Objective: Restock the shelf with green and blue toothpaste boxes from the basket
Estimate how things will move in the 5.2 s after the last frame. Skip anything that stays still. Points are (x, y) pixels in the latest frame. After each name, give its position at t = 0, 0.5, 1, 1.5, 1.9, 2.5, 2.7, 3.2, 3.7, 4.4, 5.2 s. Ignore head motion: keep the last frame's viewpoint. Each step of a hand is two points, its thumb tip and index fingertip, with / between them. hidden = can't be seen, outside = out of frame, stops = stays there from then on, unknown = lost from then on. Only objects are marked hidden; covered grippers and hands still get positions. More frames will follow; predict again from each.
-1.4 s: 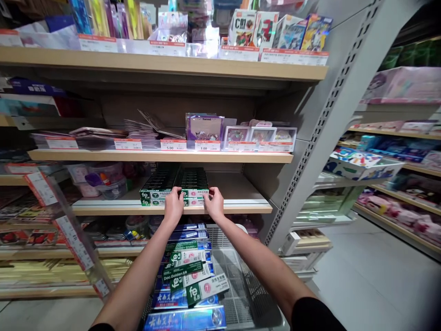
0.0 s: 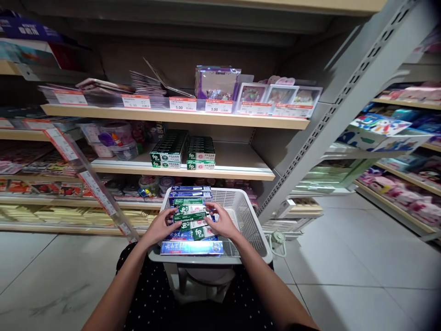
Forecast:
green and white toothpaste box: (190, 216) (190, 213) (190, 215) (191, 213) (190, 208) (202, 160) stops
left hand: (180, 221)/(178, 208) (176, 219)/(178, 210) (176, 217)/(175, 211) (175, 216)/(175, 209) (175, 209)/(175, 204) (189, 158)/(191, 154) (190, 160)/(190, 153) (191, 156)/(191, 152) (191, 156)/(192, 151) (173, 193)/(174, 189) (177, 208)/(175, 198)
right hand: (208, 216)/(205, 202) (207, 216)/(203, 207) (207, 213)/(205, 208) (206, 212)/(205, 209) (203, 208)/(203, 200) (211, 160)/(215, 156) (212, 160)/(215, 156) (212, 158)/(214, 154) (212, 157)/(215, 153) (211, 191)/(210, 189) (204, 209)/(201, 200)

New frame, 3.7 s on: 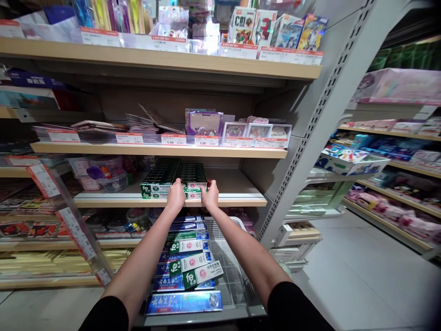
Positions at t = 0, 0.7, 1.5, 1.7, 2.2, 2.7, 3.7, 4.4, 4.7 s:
green and white toothpaste box: (183, 236) (183, 236) (180, 237) (179, 236) (183, 236) (181, 236) (193, 191) (193, 186) (193, 185)
left hand: (181, 186)/(182, 181) (162, 228)/(164, 223) (166, 246)/(165, 233) (167, 241)/(163, 233) (169, 241)/(166, 232) (165, 239)/(164, 234) (181, 191)/(180, 184) (182, 187)/(181, 181) (182, 186)/(181, 181)
right hand: (203, 186)/(206, 182) (203, 224)/(202, 221) (196, 246)/(194, 234) (198, 242)/(195, 230) (200, 241)/(198, 230) (198, 245)/(196, 236) (204, 190)/(207, 185) (203, 186)/(206, 182) (203, 186)/(206, 182)

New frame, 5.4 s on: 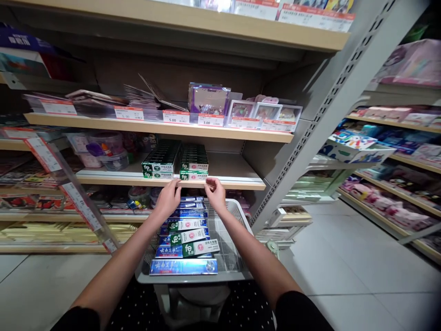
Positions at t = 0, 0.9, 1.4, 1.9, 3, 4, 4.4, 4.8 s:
green and white toothpaste box: (185, 224) (186, 224) (187, 223) (188, 223) (190, 192) (197, 168) stops
left hand: (181, 188)/(183, 179) (173, 231)/(175, 218) (172, 220)/(174, 224) (175, 225)/(172, 214) (178, 194)/(174, 188) (185, 167)/(185, 162) stops
right hand: (206, 185)/(207, 180) (203, 229)/(199, 218) (202, 222)/(200, 216) (201, 220)/(202, 216) (202, 194)/(207, 188) (207, 168)/(208, 164) stops

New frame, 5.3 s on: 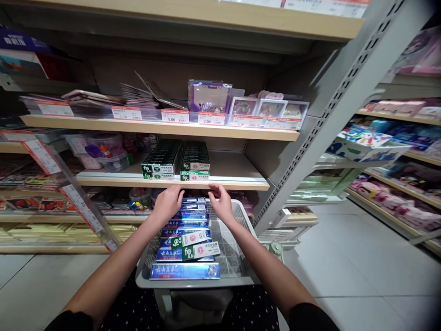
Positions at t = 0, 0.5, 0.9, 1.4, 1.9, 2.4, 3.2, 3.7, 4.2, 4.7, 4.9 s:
green and white toothpaste box: (189, 239) (188, 238) (195, 224) (195, 220) (195, 221) (194, 220) (193, 187) (196, 171) (195, 170) (196, 167) (196, 167)
left hand: (183, 191)/(184, 187) (178, 250)/(183, 234) (184, 223)/(183, 218) (182, 218)/(182, 215) (182, 221)/(178, 217) (182, 220)/(178, 218) (180, 187)/(176, 183) (184, 171)/(182, 168) (183, 170)/(182, 164) stops
right hand: (211, 192)/(209, 186) (203, 241)/(198, 232) (206, 216)/(206, 222) (207, 219)/(207, 218) (207, 219)/(209, 218) (207, 219)/(209, 217) (206, 190)/(209, 184) (208, 172)/(210, 167) (207, 169)/(209, 165) stops

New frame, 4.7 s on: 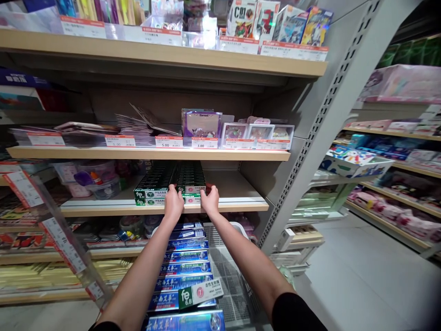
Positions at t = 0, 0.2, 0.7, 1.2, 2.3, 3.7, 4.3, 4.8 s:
green and white toothpaste box: (201, 292) (201, 292) (201, 292) (201, 292) (194, 271) (193, 255) (191, 194) (191, 194)
left hand: (179, 192)/(178, 186) (180, 191)/(177, 186) (181, 196)/(178, 185) (186, 275)/(186, 267) (180, 276)/(176, 267) (179, 258)/(175, 251) (178, 196)/(177, 191) (178, 193)/(178, 188)
right hand: (203, 190)/(206, 187) (203, 189)/(206, 187) (204, 197)/(208, 190) (214, 260)/(214, 253) (213, 274)/(213, 264) (208, 258)/(213, 249) (203, 196)/(204, 190) (203, 193)/(205, 188)

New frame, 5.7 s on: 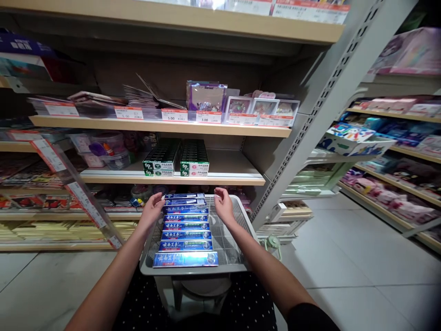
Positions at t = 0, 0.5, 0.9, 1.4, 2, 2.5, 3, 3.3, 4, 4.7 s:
blue toothpaste box: (186, 210) (187, 209) (190, 209) (192, 206) (192, 207) (241, 177) (240, 171) stops
left hand: (166, 198)/(164, 193) (170, 209)/(164, 199) (172, 208)/(169, 205) (174, 207)/(172, 204) (175, 207)/(174, 204) (220, 177)/(218, 172) (223, 172)/(221, 166) (222, 171)/(220, 166) (208, 184)/(208, 178) (172, 205)/(163, 197)
right hand: (215, 196)/(215, 190) (204, 214)/(204, 202) (209, 209)/(210, 206) (210, 205)/(213, 203) (210, 205)/(212, 200) (248, 179)/(259, 172) (248, 174)/(257, 168) (247, 173)/(257, 167) (245, 180)/(252, 173) (204, 210)/(209, 199)

